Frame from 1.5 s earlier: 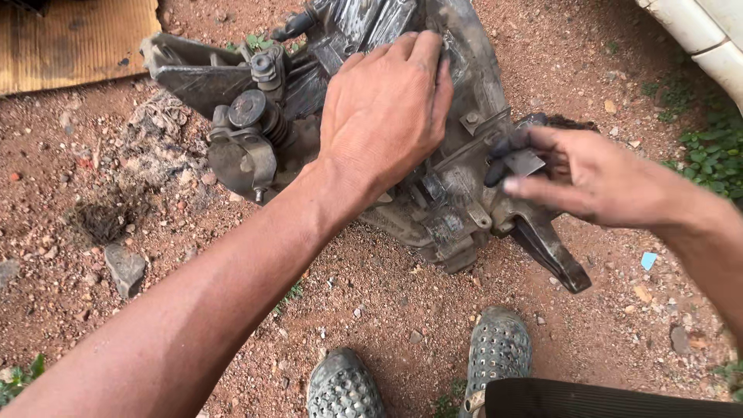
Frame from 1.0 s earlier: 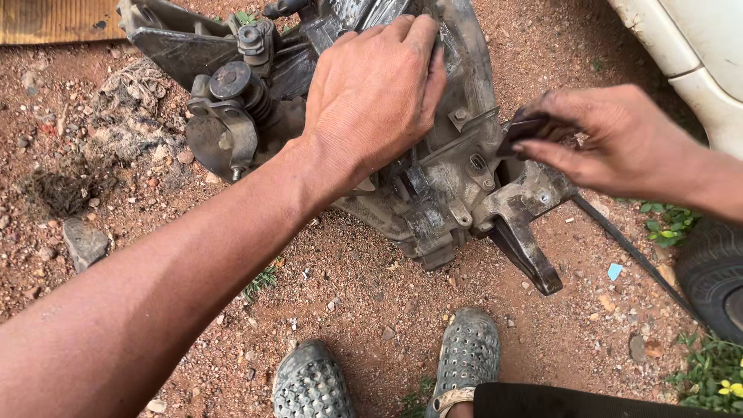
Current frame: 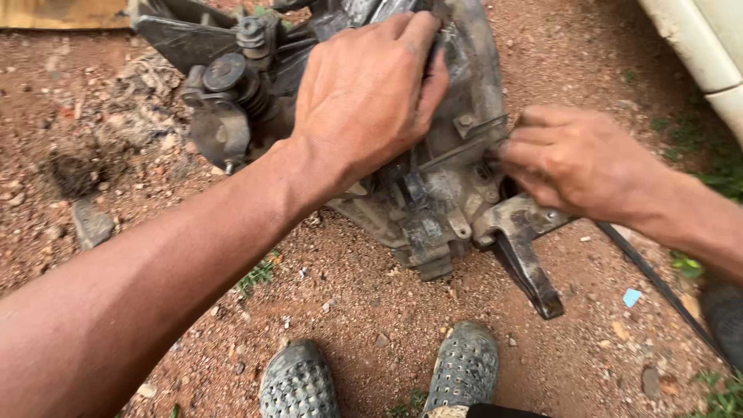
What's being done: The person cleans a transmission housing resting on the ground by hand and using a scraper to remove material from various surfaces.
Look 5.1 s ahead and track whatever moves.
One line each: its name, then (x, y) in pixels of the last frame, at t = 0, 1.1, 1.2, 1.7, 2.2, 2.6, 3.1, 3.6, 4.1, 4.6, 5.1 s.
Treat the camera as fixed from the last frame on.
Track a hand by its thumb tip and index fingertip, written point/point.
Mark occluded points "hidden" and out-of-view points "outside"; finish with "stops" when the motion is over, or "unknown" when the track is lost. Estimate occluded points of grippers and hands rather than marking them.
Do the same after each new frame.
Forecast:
left hand: (439, 48)/(419, 35) (436, 41)/(425, 13) (429, 46)/(411, 34) (430, 48)/(406, 39) (432, 50)/(409, 46) (436, 47)/(412, 42) (432, 49)/(411, 44) (430, 52)/(411, 43) (438, 54)/(417, 50) (441, 52)/(417, 46) (435, 54)/(412, 48)
right hand: (501, 160)/(507, 154) (509, 160)/(507, 144) (503, 149)/(509, 136) (469, 152)/(472, 141) (490, 183)/(469, 152) (487, 166)/(473, 149) (484, 167)/(481, 152) (482, 163)/(473, 146) (486, 164)/(469, 139) (479, 161)/(456, 134) (473, 154)/(458, 143)

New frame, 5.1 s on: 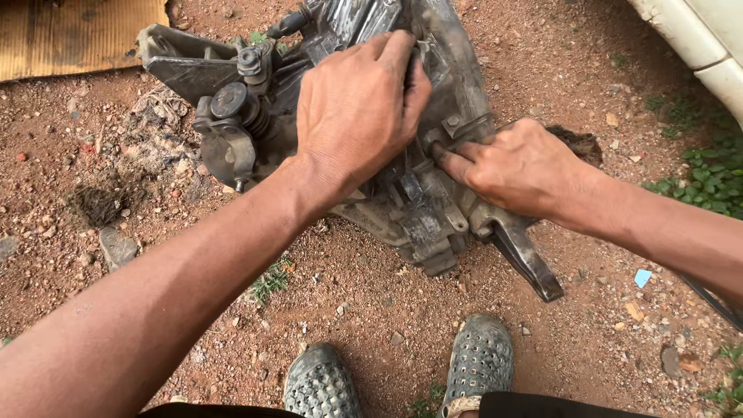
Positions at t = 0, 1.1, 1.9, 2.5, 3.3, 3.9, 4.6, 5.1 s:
flat metal scraper blade: hidden (449, 133) (469, 132) (451, 152) (459, 138) (464, 128) (449, 96) (460, 103)
right hand: (464, 154)/(449, 144) (457, 149)/(462, 148) (469, 145)/(494, 168) (453, 162)/(466, 167) (482, 165)/(458, 141) (493, 143)/(505, 123) (462, 111)/(459, 90) (472, 113)/(465, 88)

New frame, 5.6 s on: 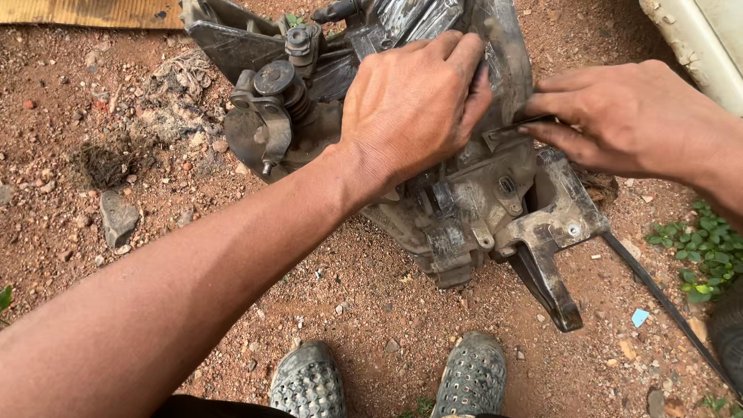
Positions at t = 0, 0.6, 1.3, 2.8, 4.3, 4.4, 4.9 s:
flat metal scraper blade: (528, 121) (555, 82) (496, 124) (500, 177) (515, 262) (502, 264) (462, 253)
left hand: (483, 73)/(458, 64) (479, 74)/(453, 75) (488, 85)/(465, 87) (483, 84)/(458, 93) (494, 67)/(476, 66) (497, 67)/(478, 67) (507, 76)/(478, 60)
right hand: (528, 134)/(522, 110) (544, 91)/(543, 96) (493, 127)/(494, 152) (512, 195)/(498, 183) (526, 289)/(513, 262) (509, 287)/(491, 253) (457, 278)/(448, 243)

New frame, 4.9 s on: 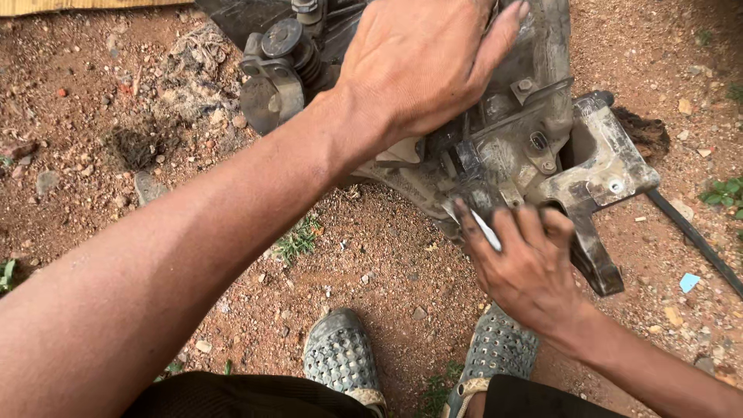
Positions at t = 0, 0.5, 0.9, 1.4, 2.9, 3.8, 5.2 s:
flat metal scraper blade: (479, 225) (471, 222) (461, 215) (437, 188) (437, 198) (441, 203) (471, 208)
left hand: (522, 16)/(489, 3) (419, 39)/outside (326, 222)/(314, 239) (400, 204)/(398, 215) (426, 199)/(438, 200) (422, 190)/(435, 194) (441, 199)/(461, 202)
right hand: (474, 251)/(464, 215) (449, 226)/(443, 207) (458, 217)/(437, 204) (462, 219)/(440, 199) (457, 237)/(450, 210) (450, 218)/(443, 199) (479, 232)/(482, 226)

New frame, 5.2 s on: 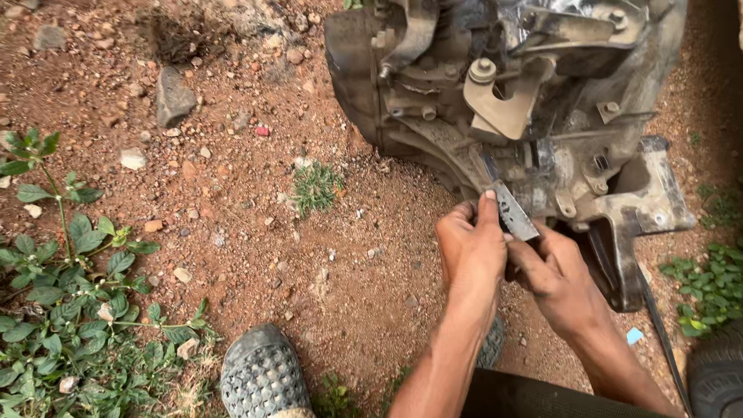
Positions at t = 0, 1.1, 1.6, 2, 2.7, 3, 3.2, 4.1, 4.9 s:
flat metal scraper blade: (512, 211) (500, 197) (495, 184) (503, 183) (496, 175) (491, 202) (497, 209) (484, 181) (470, 164)
left hand: (491, 194)/(506, 203) (497, 196)/(501, 207) (482, 182)/(481, 195) (481, 175)/(482, 187) (479, 178)/(480, 187) (474, 191)/(484, 203) (479, 202)/(488, 218) (473, 174)/(488, 182) (463, 174)/(480, 186)
right hand: (515, 234)/(508, 233) (505, 213)/(507, 240) (486, 192)/(492, 225) (488, 180)/(487, 216) (493, 191)/(488, 226) (503, 207)/(501, 224) (509, 246)/(517, 213) (509, 205)/(497, 171) (513, 204)/(496, 177)

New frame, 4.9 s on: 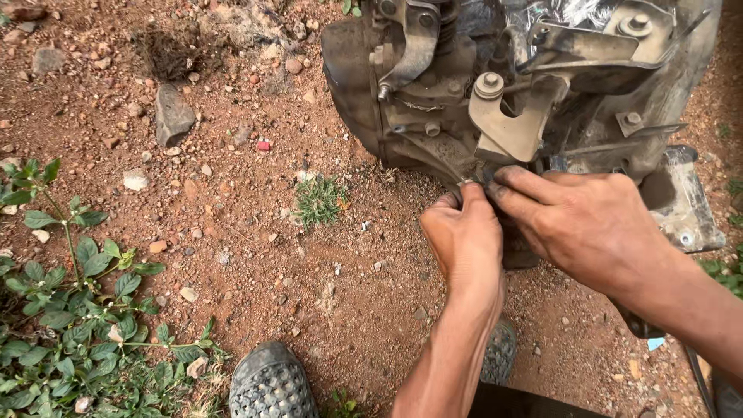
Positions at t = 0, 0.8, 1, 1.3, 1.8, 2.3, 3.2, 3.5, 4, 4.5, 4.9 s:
flat metal scraper blade: (484, 182) (500, 184) (490, 188) (479, 183) (498, 216) (506, 225) (520, 232) (526, 243) (520, 231) (517, 198) (517, 213)
left hand: (477, 193)/(494, 206) (483, 183)/(499, 208) (482, 187)/(498, 210) (470, 191)/(490, 202) (487, 219)/(507, 237) (503, 230)/(515, 235) (509, 227)/(526, 239) (510, 234)/(520, 250) (508, 214)/(506, 230) (509, 196)/(503, 210) (510, 198)/(504, 210)
right hand: (529, 225)/(511, 195) (535, 234)/(515, 202) (526, 232)/(507, 197) (532, 232)/(511, 205) (525, 269)/(521, 236) (541, 274)/(529, 238) (543, 272)/(535, 243) (535, 286)/(531, 249) (535, 268)/(538, 252) (537, 265)/(543, 258) (530, 272)/(538, 256)

